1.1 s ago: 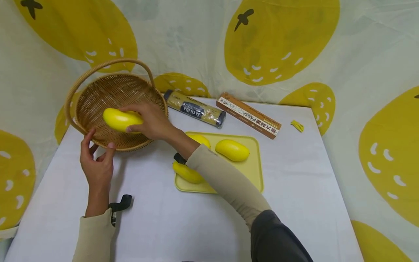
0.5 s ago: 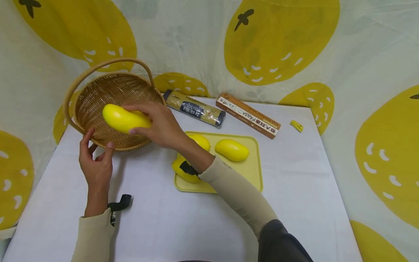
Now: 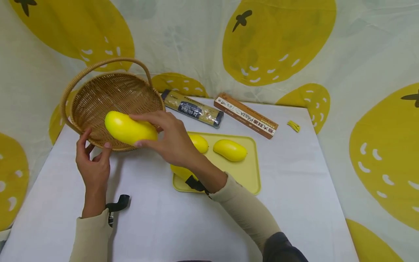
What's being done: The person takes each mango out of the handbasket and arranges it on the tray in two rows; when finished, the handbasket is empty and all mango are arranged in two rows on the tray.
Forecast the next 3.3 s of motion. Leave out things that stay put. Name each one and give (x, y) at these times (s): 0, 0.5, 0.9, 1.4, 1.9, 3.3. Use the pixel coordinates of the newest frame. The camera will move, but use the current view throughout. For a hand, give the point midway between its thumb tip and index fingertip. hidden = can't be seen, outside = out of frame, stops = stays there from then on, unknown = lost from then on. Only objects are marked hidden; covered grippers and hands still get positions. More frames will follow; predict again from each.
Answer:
yellow mango: (130, 129) (150, 137) (170, 139) (190, 148) (211, 154) (224, 170)
right hand: (136, 130) (156, 139) (176, 141) (197, 150) (218, 156) (229, 171)

